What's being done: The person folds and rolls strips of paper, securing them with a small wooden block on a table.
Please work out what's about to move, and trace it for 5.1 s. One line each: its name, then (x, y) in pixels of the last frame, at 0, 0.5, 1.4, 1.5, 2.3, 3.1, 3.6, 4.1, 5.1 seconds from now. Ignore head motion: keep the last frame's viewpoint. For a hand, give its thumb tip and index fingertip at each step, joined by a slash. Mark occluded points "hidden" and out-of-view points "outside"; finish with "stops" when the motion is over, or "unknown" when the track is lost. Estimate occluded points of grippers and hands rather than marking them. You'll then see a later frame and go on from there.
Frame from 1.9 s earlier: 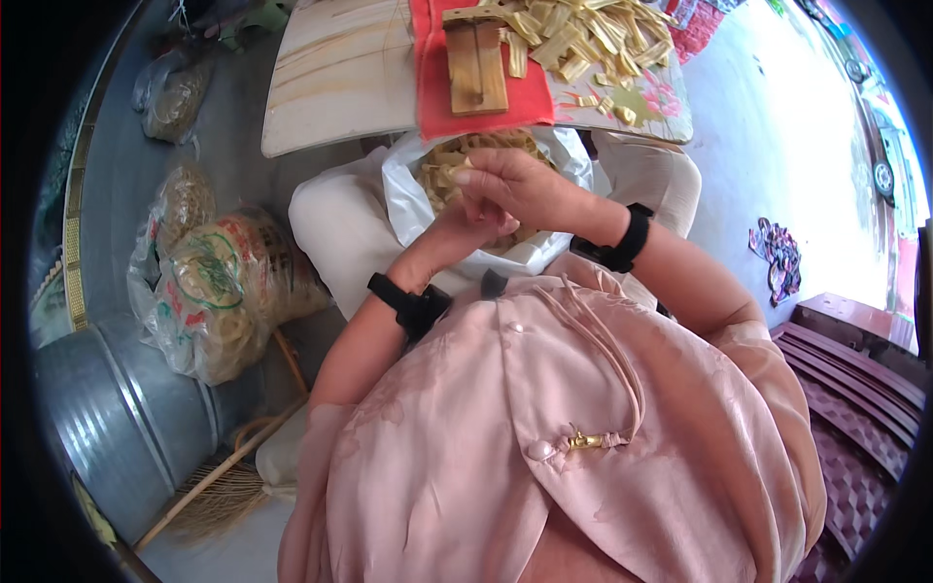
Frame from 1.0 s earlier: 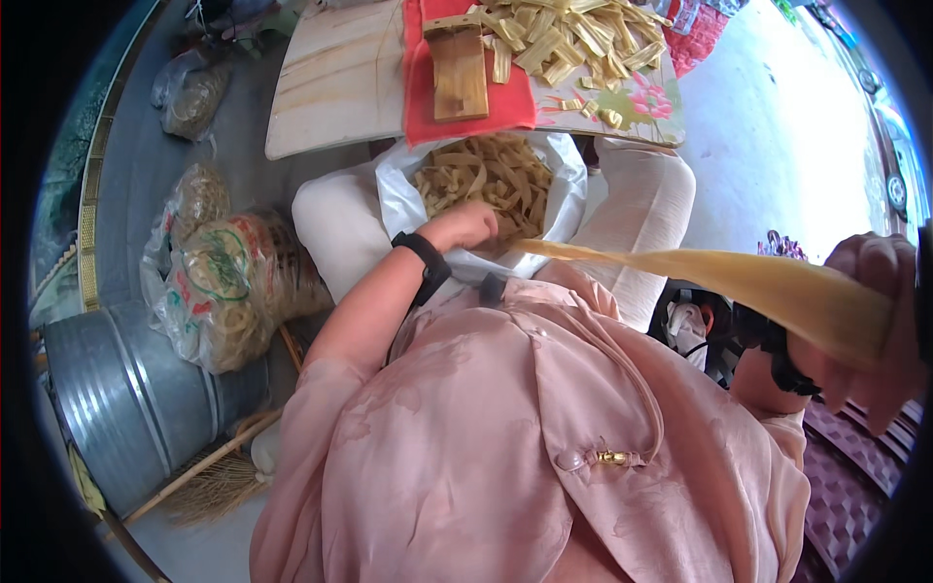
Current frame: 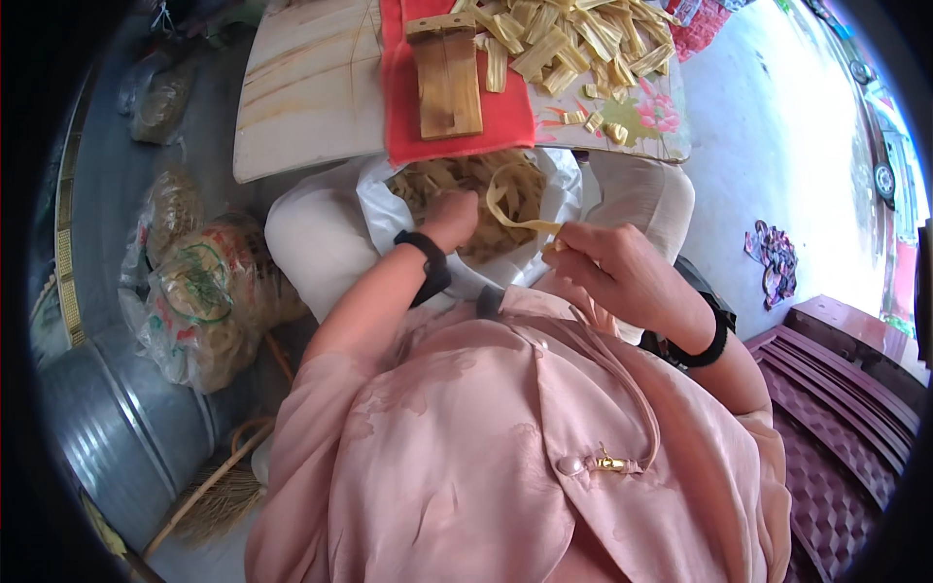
long pale yellow strip: (522, 222) (457, 230) (483, 201) (479, 197) (425, 189) (431, 176) (428, 185) (446, 155) (439, 121)
left hand: (472, 210)/(466, 213) (433, 252)/(450, 270) (478, 218)/(485, 193) (488, 220)/(498, 194) (432, 161)/(482, 180) (420, 170)/(428, 141) (426, 163)/(433, 144) (386, 148)/(388, 150) (422, 127)/(428, 122)
right hand: (556, 259)/(564, 258) (453, 211)/(439, 159) (500, 177)/(468, 137) (492, 183)/(455, 141) (445, 209)/(435, 198) (446, 162)/(459, 167) (449, 194)/(434, 203) (509, 116)/(502, 134) (470, 123)/(476, 128)

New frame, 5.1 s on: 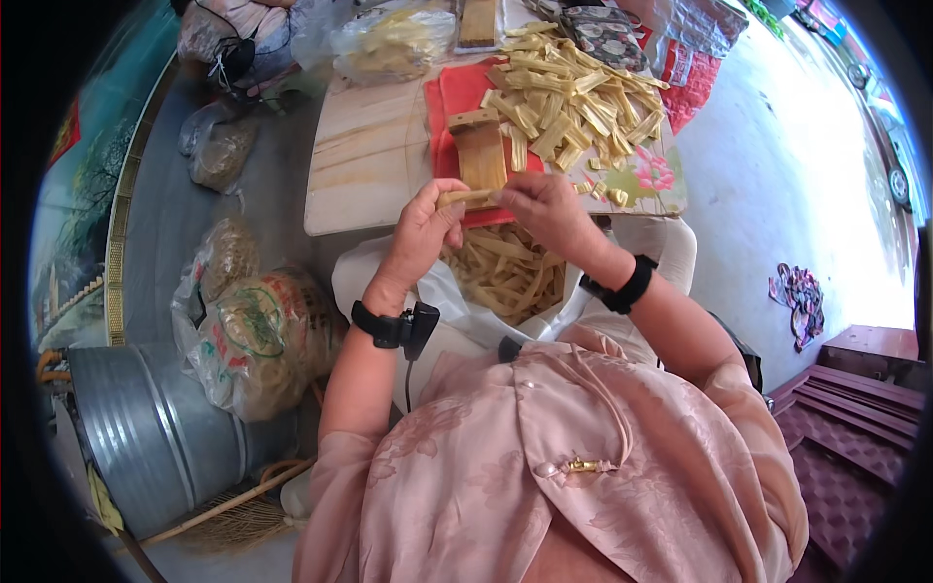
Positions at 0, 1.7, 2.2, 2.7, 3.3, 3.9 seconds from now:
long pale yellow strip: (475, 197) (474, 238) (470, 234) (487, 209) (479, 242) (481, 173)
left hand: (462, 201)/(467, 198) (460, 235)/(468, 212) (458, 224)/(461, 215) (445, 210)/(447, 204) (463, 228)/(462, 222) (459, 176)/(463, 172)
right hand: (498, 198)/(504, 202) (483, 212)/(487, 234) (480, 243)/(475, 240) (538, 168)/(525, 198) (482, 252)/(493, 265) (503, 171)/(512, 181)

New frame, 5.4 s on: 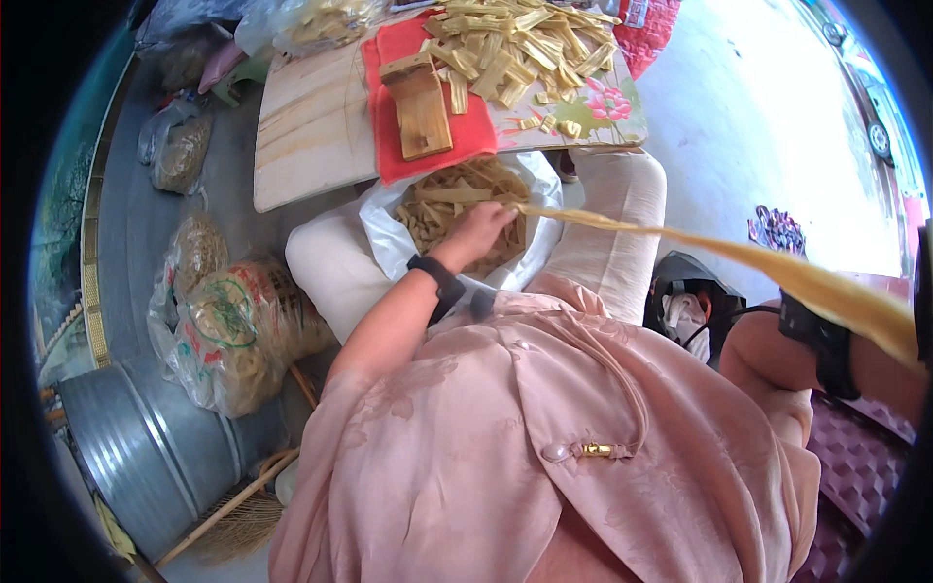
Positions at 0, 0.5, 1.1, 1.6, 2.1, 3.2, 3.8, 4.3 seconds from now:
long pale yellow strip: (685, 239) (382, 282) (386, 308) (461, 181) (437, 198) (417, 190) (435, 167) (435, 209)
left hand: (509, 214)/(501, 220) (89, 319)/(131, 347) (315, 167)/(332, 146) (471, 281)/(465, 281) (429, 189)/(460, 196) (416, 191)/(426, 176) (393, 174)/(391, 171) (417, 210)/(431, 184)

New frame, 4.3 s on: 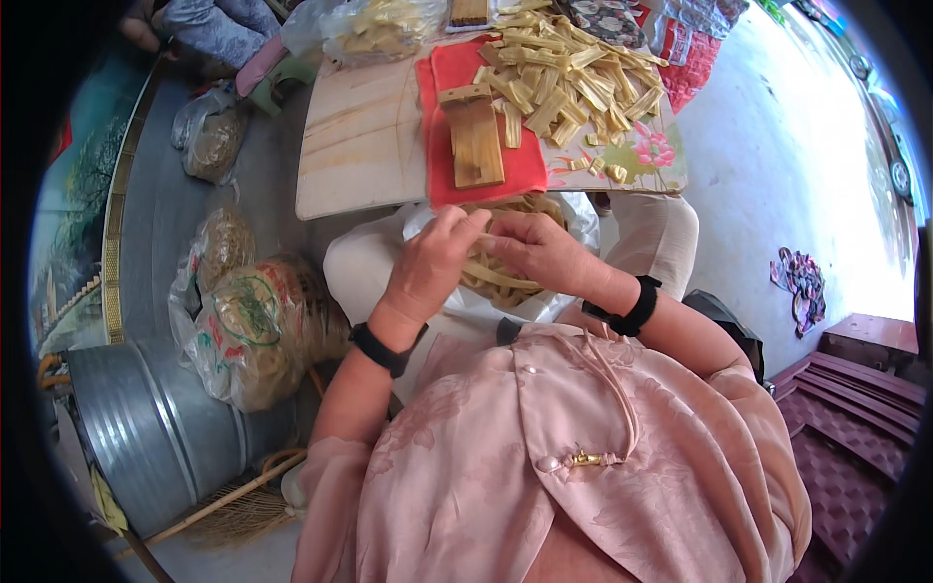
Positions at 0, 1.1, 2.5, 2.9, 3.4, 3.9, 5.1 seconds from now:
long pale yellow strip: (483, 238) (479, 157) (457, 220) (467, 215) (483, 188) (477, 225) (446, 215)
left hand: (464, 236)/(480, 213) (452, 165)/(445, 156) (451, 218)/(460, 204) (460, 200)/(469, 194) (443, 196)/(442, 180) (470, 215)/(469, 202) (467, 210)/(489, 215)
right hand: (486, 240)/(491, 248) (500, 150)/(508, 155) (471, 235)/(493, 229) (483, 218)/(474, 226) (519, 160)/(520, 176) (476, 220)/(480, 241) (467, 220)/(465, 211)

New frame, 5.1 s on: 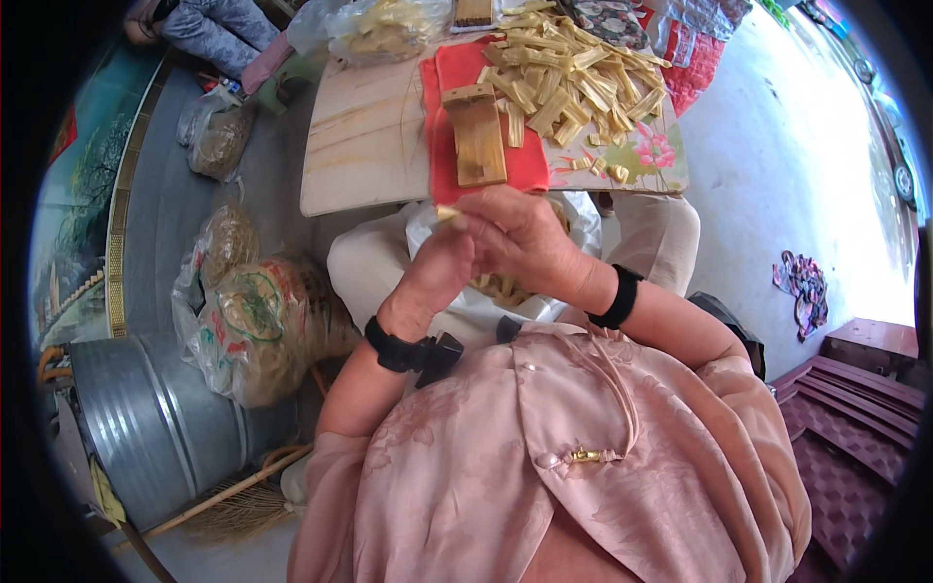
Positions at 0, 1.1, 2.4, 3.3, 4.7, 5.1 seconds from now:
long pale yellow strip: (448, 213) (468, 201) (465, 211) (478, 167) (473, 205) (476, 188)
left hand: (469, 209)/(491, 214) (462, 203)/(476, 189) (461, 194)/(458, 184) (454, 172)/(449, 173) (472, 213)/(482, 195) (470, 198)/(481, 196)
right hand: (468, 217)/(467, 209) (485, 196)/(484, 199) (477, 217)/(480, 230) (504, 156)/(514, 162) (486, 210)/(490, 205) (492, 196)/(480, 200)

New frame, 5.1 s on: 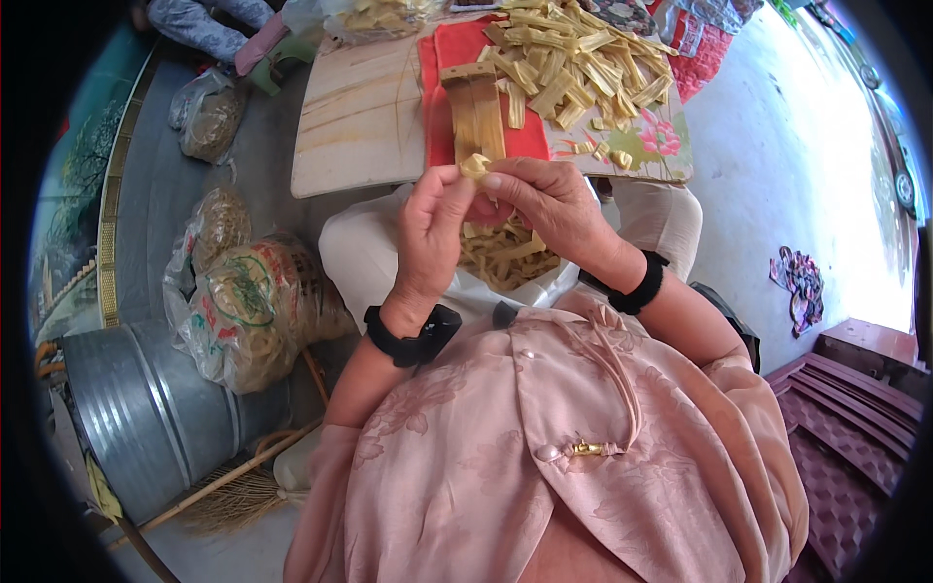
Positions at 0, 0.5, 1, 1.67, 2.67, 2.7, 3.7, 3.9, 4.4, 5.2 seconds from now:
long pale yellow strip: (474, 169) (488, 190) (462, 180) (480, 132) (468, 193) (466, 193) (534, 163) (541, 158) (494, 187) (482, 201)
left hand: (467, 180)/(478, 178) (459, 178)/(458, 155) (455, 168)/(449, 164) (447, 130)/(447, 130) (464, 203)/(471, 178) (456, 199)/(463, 168) (418, 166)/(420, 157) (427, 188)/(434, 184) (499, 194)/(491, 193) (473, 211)/(473, 194)
right hand: (490, 178)/(478, 182) (513, 169)/(515, 187) (476, 191)/(478, 199) (500, 120)/(506, 127) (483, 173)/(477, 184) (483, 169)/(472, 184) (546, 135)/(546, 151) (560, 128)/(545, 155) (506, 176)/(494, 195) (492, 185)/(493, 198)

